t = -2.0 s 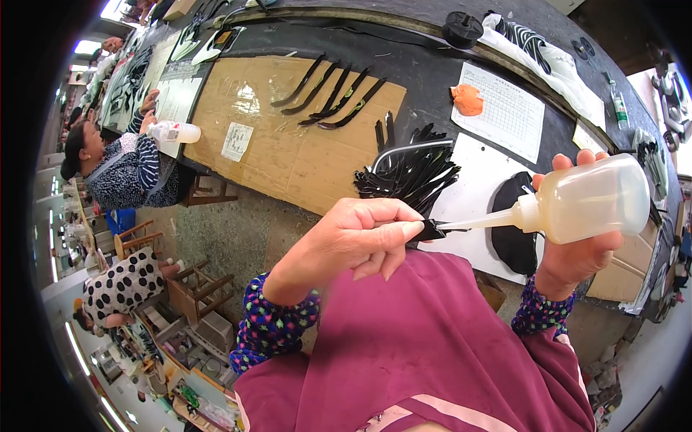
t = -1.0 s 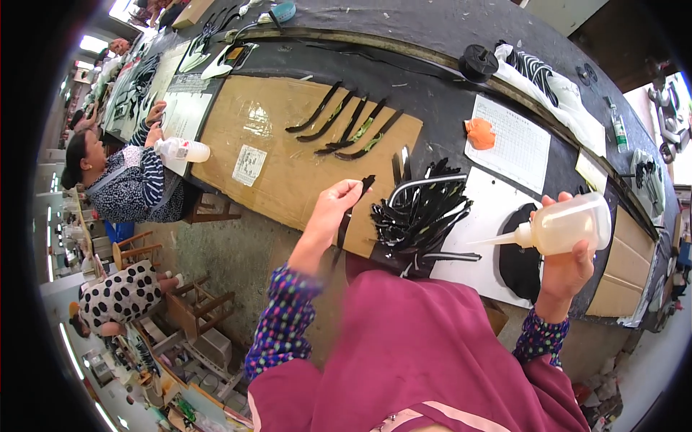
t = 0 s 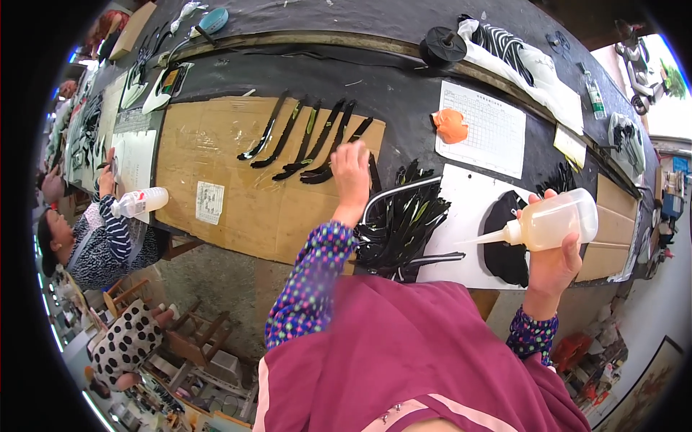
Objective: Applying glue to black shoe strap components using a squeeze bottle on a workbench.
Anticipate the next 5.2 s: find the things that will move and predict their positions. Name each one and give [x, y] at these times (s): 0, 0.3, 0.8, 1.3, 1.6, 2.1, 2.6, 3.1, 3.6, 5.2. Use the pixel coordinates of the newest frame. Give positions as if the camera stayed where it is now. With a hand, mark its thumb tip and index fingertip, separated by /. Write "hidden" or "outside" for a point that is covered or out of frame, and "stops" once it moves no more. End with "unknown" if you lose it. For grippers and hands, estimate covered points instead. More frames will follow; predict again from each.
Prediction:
translucent glue squeeze bottle: [552, 221] [559, 233] [578, 250] [596, 287] [590, 296] [588, 294] [588, 289] [587, 288] hidden [583, 289]
black shoe strap: [398, 189] [397, 191] [414, 180] [438, 325] [433, 336] [432, 335] [441, 333] [448, 336] [447, 336] [440, 324]
left hand: [371, 155]/[366, 145] [421, 197]/[415, 180] [412, 184]/[418, 170] [443, 324]/[440, 313] [435, 335]/[437, 321] [432, 333]/[435, 321] [436, 330]/[440, 319] [441, 332]/[445, 322] [439, 333]/[443, 323] [432, 320]/[438, 310]
right hand: [577, 234]/[559, 193] [585, 247]/[564, 200] [602, 272]/[581, 217] [617, 324]/[613, 238] [608, 336]/[607, 240] [604, 334]/[605, 238] [608, 328]/[605, 235] [608, 330]/[602, 232] unknown

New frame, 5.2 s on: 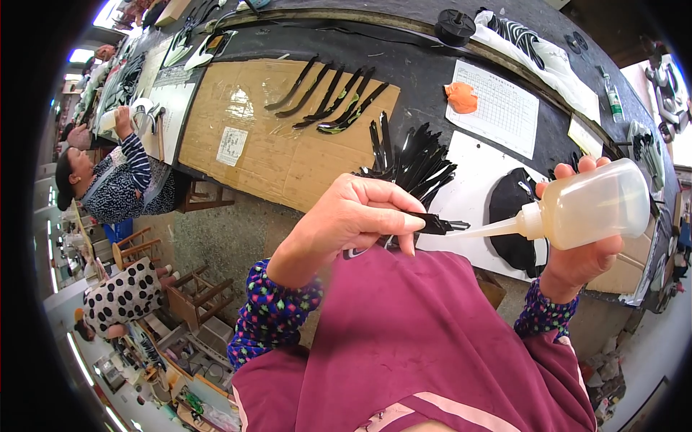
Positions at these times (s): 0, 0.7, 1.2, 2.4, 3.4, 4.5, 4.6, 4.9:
translucent glue squeeze bottle: [587, 205] [586, 200] [579, 195] [555, 141] [590, 202] [578, 218] stops
black shoe strap: [417, 220] [415, 221] [415, 228] [375, 108] [369, 118] stops
black shoe strap: hidden hidden hidden hidden [412, 216] [411, 254] stops
left hand: [410, 219]/[419, 214] [406, 225]/[415, 218] [405, 230]/[416, 222] [381, 111]/[378, 95] [415, 205]/[424, 200] [408, 249]/[410, 250] stops
right hand: [619, 245]/[594, 153] [617, 238]/[591, 147] [617, 232]/[586, 142] [580, 142]/[560, 126] [619, 237]/[598, 162] [607, 266]/[588, 158] [606, 265]/[588, 158] [612, 263]/[592, 159]

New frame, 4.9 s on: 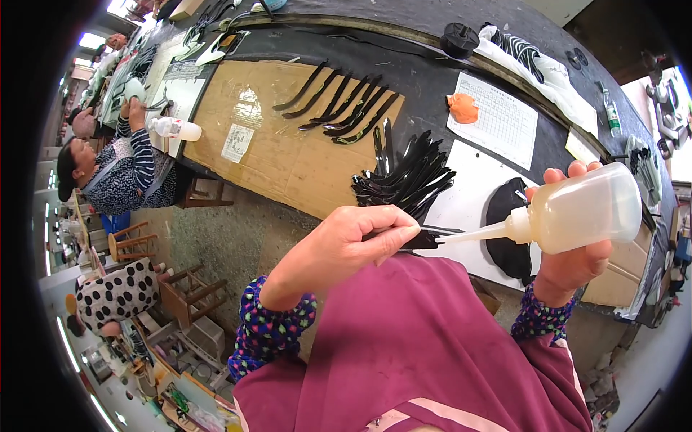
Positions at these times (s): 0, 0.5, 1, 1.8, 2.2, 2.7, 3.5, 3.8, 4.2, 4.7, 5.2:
translucent glue squeeze bottle: [576, 210] [572, 205] [569, 203] [571, 207] [573, 212] [573, 217] [571, 212] [571, 214] [554, 208] [534, 165] [517, 136]
black shoe strap: [413, 240] [415, 243] [417, 244] [414, 242] [414, 239] [414, 235] [418, 250] [417, 248] [390, 214] [312, 113] [330, 93]
left hand: [409, 233]/[414, 237] [407, 245]/[415, 242] [409, 246]/[419, 242] [405, 241]/[417, 237] [404, 237]/[416, 233] [403, 231]/[410, 231] [409, 248]/[418, 247] [405, 246]/[416, 245] [377, 207]/[388, 209] [316, 111]/[315, 117] [334, 90]/[330, 89]
right hand: [607, 248]/[585, 156] [603, 243]/[579, 152] [603, 241]/[575, 150] [599, 243]/[581, 156] [602, 248]/[582, 163] [603, 253]/[580, 165] [604, 248]/[577, 159] [602, 252]/[580, 164] [584, 237]/[560, 162] unknown

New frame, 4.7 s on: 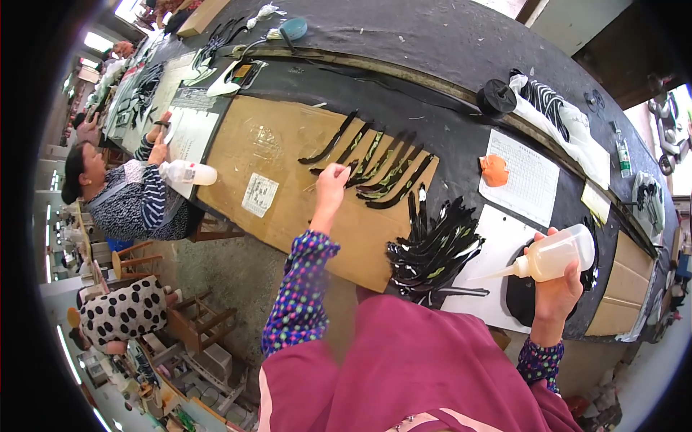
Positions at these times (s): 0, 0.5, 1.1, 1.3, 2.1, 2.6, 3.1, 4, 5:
translucent glue squeeze bottle: [566, 270] [555, 233] [573, 261] [576, 271] [607, 296] [608, 300] [607, 301] [604, 299] [591, 291]
black shoe strap: [346, 173] [361, 150] [358, 159] stops
black shoe strap: hidden hidden hidden hidden [483, 306] [486, 315] [484, 319] [482, 318] [458, 303]
left hand: [349, 169]/[347, 173] [365, 142]/[360, 140] [451, 237]/[444, 224] [448, 241]/[440, 235] [485, 313]/[487, 298] [483, 323]/[489, 310] [485, 325]/[489, 313] [483, 324]/[487, 312] [453, 304]/[462, 292]

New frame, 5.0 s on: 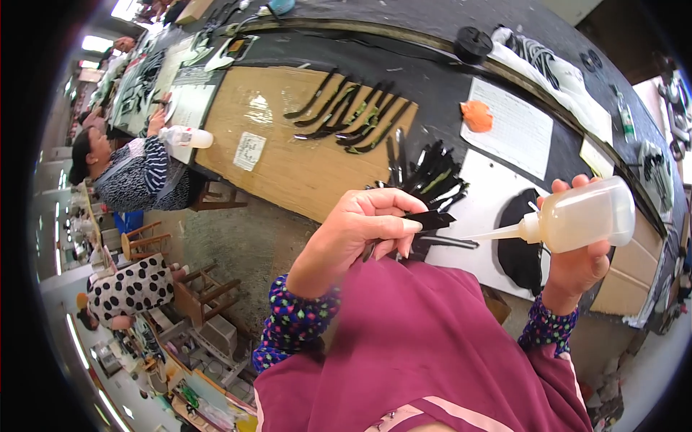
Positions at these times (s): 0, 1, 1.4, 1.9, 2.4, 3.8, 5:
translucent glue squeeze bottle: [581, 216] [530, 147] [555, 170] [578, 193] [599, 219] [601, 236] [597, 232]
black shoe strap: [411, 220] [297, 103] [301, 97] stops
black shoe strap: hidden hidden hidden [422, 159] [441, 180] [437, 245] [437, 242]
left hand: [405, 221]/[417, 209] [319, 83]/[314, 82] [419, 161]/[411, 153] [421, 170]/[422, 160] [449, 187]/[453, 184] [435, 250]/[444, 239] [428, 246]/[439, 238]
right hand: [603, 246]/[590, 174] [551, 144]/[542, 131] [580, 176]/[563, 150] unknown

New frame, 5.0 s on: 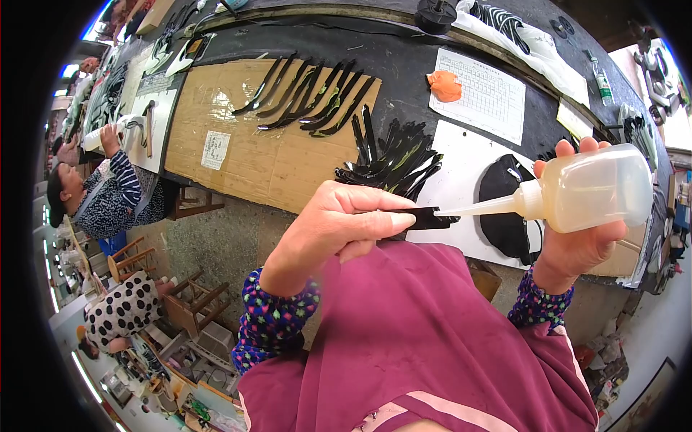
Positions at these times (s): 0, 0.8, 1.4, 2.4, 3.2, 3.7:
translucent glue squeeze bottle: [588, 189] [567, 167] [553, 153] [547, 124] [589, 167] [593, 191]
black shoe strap: [407, 215] [403, 208] [250, 142] [243, 83] stops
black shoe strap: hidden hidden hidden hidden [383, 140] [401, 211]
left hand: [397, 221]/[410, 210] [391, 214]/[402, 205] [259, 110]/[265, 122] [400, 143]/[392, 137] [389, 144]/[390, 138] [408, 222]/[414, 206]

